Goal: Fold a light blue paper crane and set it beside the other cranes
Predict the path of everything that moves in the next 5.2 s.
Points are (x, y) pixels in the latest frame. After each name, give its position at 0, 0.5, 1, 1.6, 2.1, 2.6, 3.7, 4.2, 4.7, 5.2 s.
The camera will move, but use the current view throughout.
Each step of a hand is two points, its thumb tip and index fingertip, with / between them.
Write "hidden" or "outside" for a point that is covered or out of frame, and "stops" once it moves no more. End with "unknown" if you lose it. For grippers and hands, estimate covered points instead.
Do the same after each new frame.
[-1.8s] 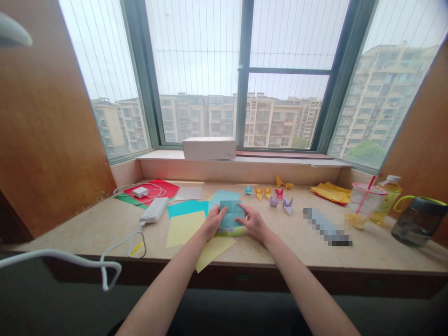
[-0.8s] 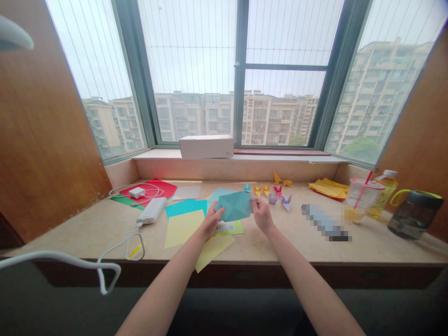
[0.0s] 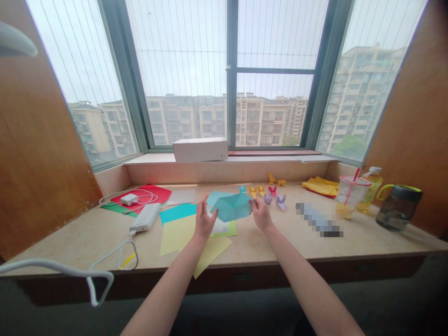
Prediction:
left hand: (218, 209)/(211, 196) (222, 212)/(222, 204) (218, 209)/(219, 201) (223, 212)/(222, 201) (213, 207)/(216, 206) (212, 205)/(214, 203) (220, 210)/(222, 206) (221, 209)/(219, 205) (224, 212)/(222, 218) (220, 208)/(218, 213)
right hand: (250, 199)/(247, 204) (244, 204)/(243, 200) (242, 207)/(242, 205) (239, 210)/(237, 203) (242, 208)/(241, 216) (239, 211)/(238, 205) (252, 200)/(251, 201) (247, 204)/(247, 202) (244, 206)/(243, 207) (246, 203)/(244, 202)

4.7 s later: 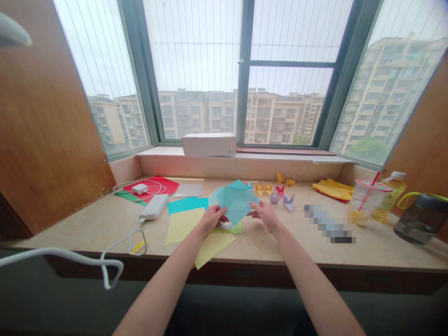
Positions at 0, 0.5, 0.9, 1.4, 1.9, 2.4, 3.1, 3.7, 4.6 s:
light blue origami paper: (237, 202) (234, 198) (215, 183) (234, 185) (243, 192) (240, 196) (241, 195) (241, 196) (242, 193)
left hand: (229, 208)/(227, 213) (226, 204)/(223, 208) (211, 193)/(210, 195) (229, 191)/(227, 190) (234, 197)/(233, 199) (231, 194)/(230, 199) stops
right hand: (250, 204)/(249, 204) (252, 200)/(250, 200) (251, 204)/(249, 203) (255, 191)/(253, 189) (255, 191)/(251, 199) (250, 197)/(251, 201) (251, 197)/(252, 200) (253, 194)/(252, 196) (255, 193)/(254, 191)

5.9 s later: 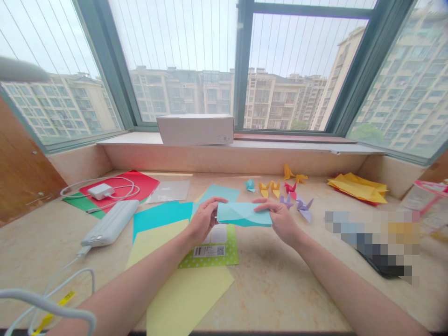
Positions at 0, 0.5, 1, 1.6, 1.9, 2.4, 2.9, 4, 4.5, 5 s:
light blue origami paper: (244, 214) (238, 210) (236, 218) (237, 221) (239, 221) (241, 235) (245, 230) (245, 221) (240, 215) (239, 222)
left hand: (222, 203)/(227, 203) (232, 210)/(225, 197) (239, 217)/(234, 213) (240, 216)/(232, 219) (242, 219)/(242, 222) (245, 227)/(246, 241) (248, 233)/(245, 241) (244, 227)/(247, 216) (231, 208)/(231, 218) (230, 218)/(233, 204)
right hand: (261, 214)/(255, 213) (261, 202)/(255, 192) (249, 212)/(238, 210) (245, 213)/(244, 215) (246, 211)/(247, 211) (243, 221)/(245, 228) (249, 213)/(248, 219) (256, 214)/(254, 220) (249, 218)/(248, 213) (253, 228)/(239, 223)

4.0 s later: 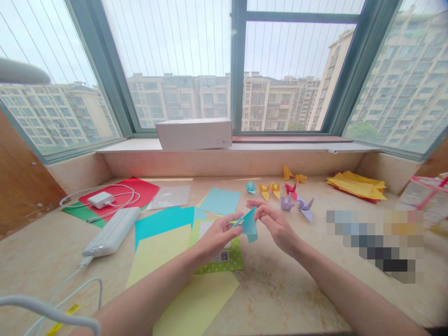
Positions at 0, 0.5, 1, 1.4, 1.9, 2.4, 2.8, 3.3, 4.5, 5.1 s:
light blue origami paper: (248, 224) (242, 218) (242, 225) (243, 235) (246, 237) (240, 234) (237, 214) (234, 205) (235, 211) (239, 215)
left hand: (247, 230)/(250, 219) (233, 212)/(233, 221) (232, 222)/(235, 208) (237, 237)/(242, 236) (240, 246)/(244, 250) (235, 228)/(238, 219) (233, 213)/(228, 216) (237, 217)/(238, 209) (240, 217)/(246, 215) (251, 230)/(254, 224)
right hand: (259, 216)/(256, 223) (252, 220)/(250, 216) (256, 230)/(242, 226) (252, 240)/(249, 240) (254, 238)/(253, 242) (263, 229)/(248, 230) (256, 216)/(250, 203) (250, 224)/(245, 224) (255, 227)/(249, 228) (254, 214)/(256, 209)

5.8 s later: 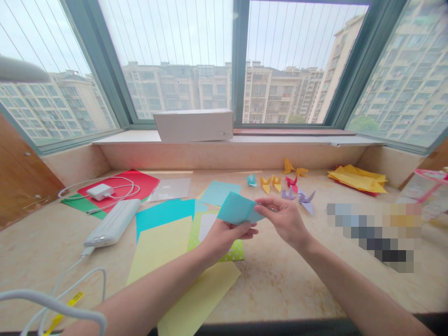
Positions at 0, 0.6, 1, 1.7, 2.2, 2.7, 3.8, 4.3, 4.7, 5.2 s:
left hand: (254, 223)/(254, 217) (251, 220)/(252, 223) (243, 211)/(246, 223) (237, 207)/(230, 194) (239, 208)/(238, 206) (252, 222)/(249, 212) (257, 220)/(257, 227) (255, 217)/(255, 219) (255, 216)/(255, 221) (253, 217)/(253, 222)
right hand: (255, 207)/(254, 203) (257, 205)/(255, 201) (260, 204)/(258, 203) (249, 226)/(235, 211) (255, 219)/(247, 220) (257, 207)/(257, 204) (255, 204)/(258, 192) (263, 198)/(255, 196) (268, 193)/(258, 198) (267, 194)/(258, 201)

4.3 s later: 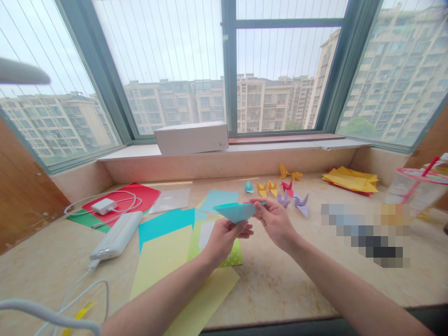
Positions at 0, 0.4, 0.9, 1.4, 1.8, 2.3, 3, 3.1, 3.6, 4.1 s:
light blue origami paper: (236, 212) (237, 212) (237, 212) (247, 219) (242, 223) (240, 223) (239, 223) (240, 223) (238, 220) (236, 223)
left hand: (250, 221)/(251, 224) (250, 221)/(251, 226) (248, 222)/(249, 227) (243, 222)/(240, 232) (243, 219)/(238, 225) (241, 219)/(237, 224) (241, 220)/(237, 225) (240, 220)/(237, 224) (243, 220)/(235, 222) (237, 216)/(236, 210)
right hand: (256, 204)/(250, 202) (260, 198)/(252, 203) (260, 200)/(253, 207) (246, 218)/(238, 219) (244, 216)/(237, 231) (241, 223)/(231, 215) (241, 224)/(232, 213) (242, 222)/(232, 213) (243, 220)/(233, 212) (245, 222)/(235, 208)

